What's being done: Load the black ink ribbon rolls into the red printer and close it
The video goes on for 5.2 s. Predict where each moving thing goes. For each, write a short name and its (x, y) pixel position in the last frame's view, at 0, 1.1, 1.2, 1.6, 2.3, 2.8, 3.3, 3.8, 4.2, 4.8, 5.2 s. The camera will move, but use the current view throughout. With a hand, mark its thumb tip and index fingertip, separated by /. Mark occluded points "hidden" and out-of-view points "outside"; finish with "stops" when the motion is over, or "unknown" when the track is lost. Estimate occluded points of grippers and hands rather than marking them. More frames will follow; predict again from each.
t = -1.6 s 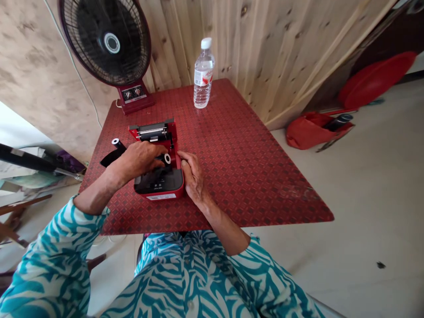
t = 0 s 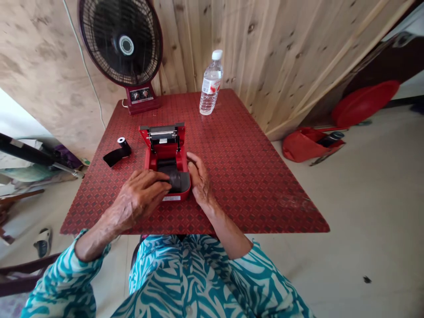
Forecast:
black ink ribbon roll: (167, 164) hidden hidden hidden hidden hidden (166, 158) (168, 159) (169, 159) (99, 112) (130, 134)
left hand: (166, 189)/(170, 187) (154, 191)/(153, 175) (152, 189)/(151, 171) (152, 197)/(151, 173) (146, 176)/(145, 163) (147, 176)/(148, 162) (149, 177)/(149, 162) (162, 168)/(169, 168) (165, 164)/(172, 160) (106, 124)/(99, 109) (129, 136)/(128, 130)
right hand: (191, 161)/(186, 153) (186, 166)/(183, 153) (186, 166)/(184, 152) (186, 167)/(182, 153) (191, 183)/(187, 174) (192, 185)/(187, 176) stops

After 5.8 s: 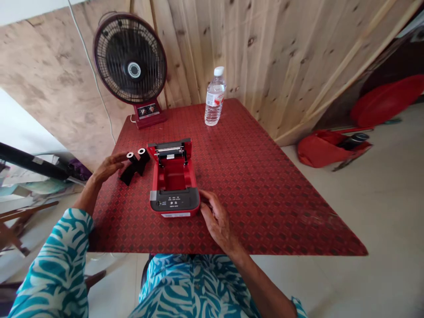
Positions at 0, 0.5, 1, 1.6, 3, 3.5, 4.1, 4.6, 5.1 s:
black ink ribbon roll: (132, 160) (118, 161) (173, 178) (174, 178) (173, 187) stops
left hand: (129, 163)/(130, 154) (122, 163)/(118, 157) (174, 182)/(176, 173) (178, 180)/(181, 176) (165, 232)/(176, 229) (162, 234)/(172, 231) (161, 236)/(172, 231) (160, 237)/(171, 230) (158, 229)/(166, 224)
right hand: (201, 202)/(195, 191) (201, 202)/(195, 191) (202, 203)/(195, 191) (202, 204)/(195, 192) (202, 204)/(194, 193) (216, 171)/(212, 164) (191, 151)/(185, 149) (195, 143)/(187, 139) (201, 177)/(191, 180)

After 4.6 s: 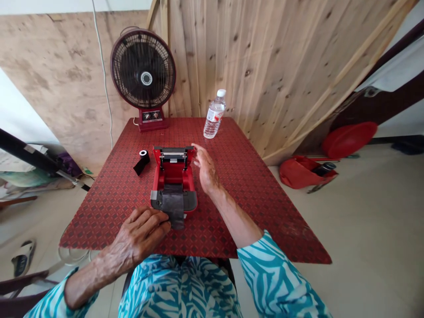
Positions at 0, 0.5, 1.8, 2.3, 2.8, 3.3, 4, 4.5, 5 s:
black ink ribbon roll: (144, 157) (144, 157) (144, 157) (144, 157) (144, 157) (144, 157) (144, 157) (145, 156) (154, 164)
black ink ribbon roll: (173, 187) (173, 187) (173, 187) (173, 187) (176, 179) (178, 176) (128, 161) (130, 164) (130, 164)
left hand: (160, 232)/(171, 228) (159, 225)/(167, 221) (155, 192)/(157, 174) (155, 192)/(157, 174) (173, 183)/(179, 180) (174, 182)/(179, 177) (128, 162)/(123, 159) (141, 157)/(143, 150) unknown
right hand: (199, 151)/(190, 146) (201, 182)/(191, 184) (200, 186)/(192, 178) (200, 186)/(192, 178) (199, 186)/(191, 178) (199, 185)/(190, 178) stops

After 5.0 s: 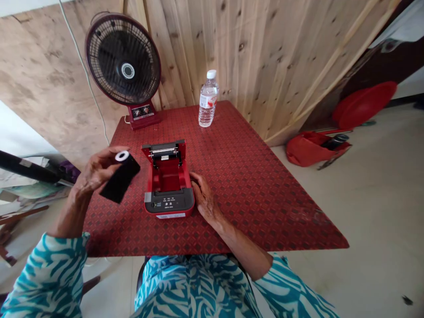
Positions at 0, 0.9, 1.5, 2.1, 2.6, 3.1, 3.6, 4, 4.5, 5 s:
black ink ribbon roll: (147, 164) (169, 183) stops
right hand: (193, 182)/(186, 174) (193, 184)/(185, 174) (192, 184)/(185, 174) (193, 184)/(186, 176) (193, 158)/(187, 152) (193, 158)/(183, 166) (189, 176)/(185, 168) (189, 177)/(182, 169) (195, 180)/(188, 170) (195, 181)/(188, 170)

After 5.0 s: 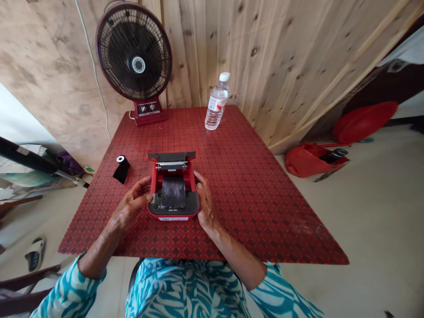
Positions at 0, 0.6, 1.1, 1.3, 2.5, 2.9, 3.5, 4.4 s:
black ink ribbon roll: (173, 180) (173, 180) (174, 181) (174, 180) (139, 161) stops
black ink ribbon roll: (123, 163) (123, 163) (123, 163) (123, 163) hidden (122, 163) (122, 161) (171, 183)
left hand: (152, 195)/(155, 177) (156, 194)/(162, 191) (173, 186)/(179, 183) (172, 183)/(179, 177) (137, 163)/(137, 155) (123, 163)/(122, 152) (125, 161)/(124, 156) (170, 187)/(180, 182)

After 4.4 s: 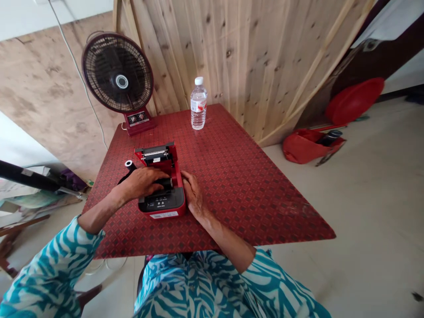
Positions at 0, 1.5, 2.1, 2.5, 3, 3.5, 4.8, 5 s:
left hand: (161, 187)/(170, 182) (156, 201)/(160, 201) (157, 214)/(162, 212) (156, 214)/(162, 213) (156, 214)/(161, 212) (156, 215)/(162, 212) (155, 220)/(158, 208) (143, 201)/(147, 186)

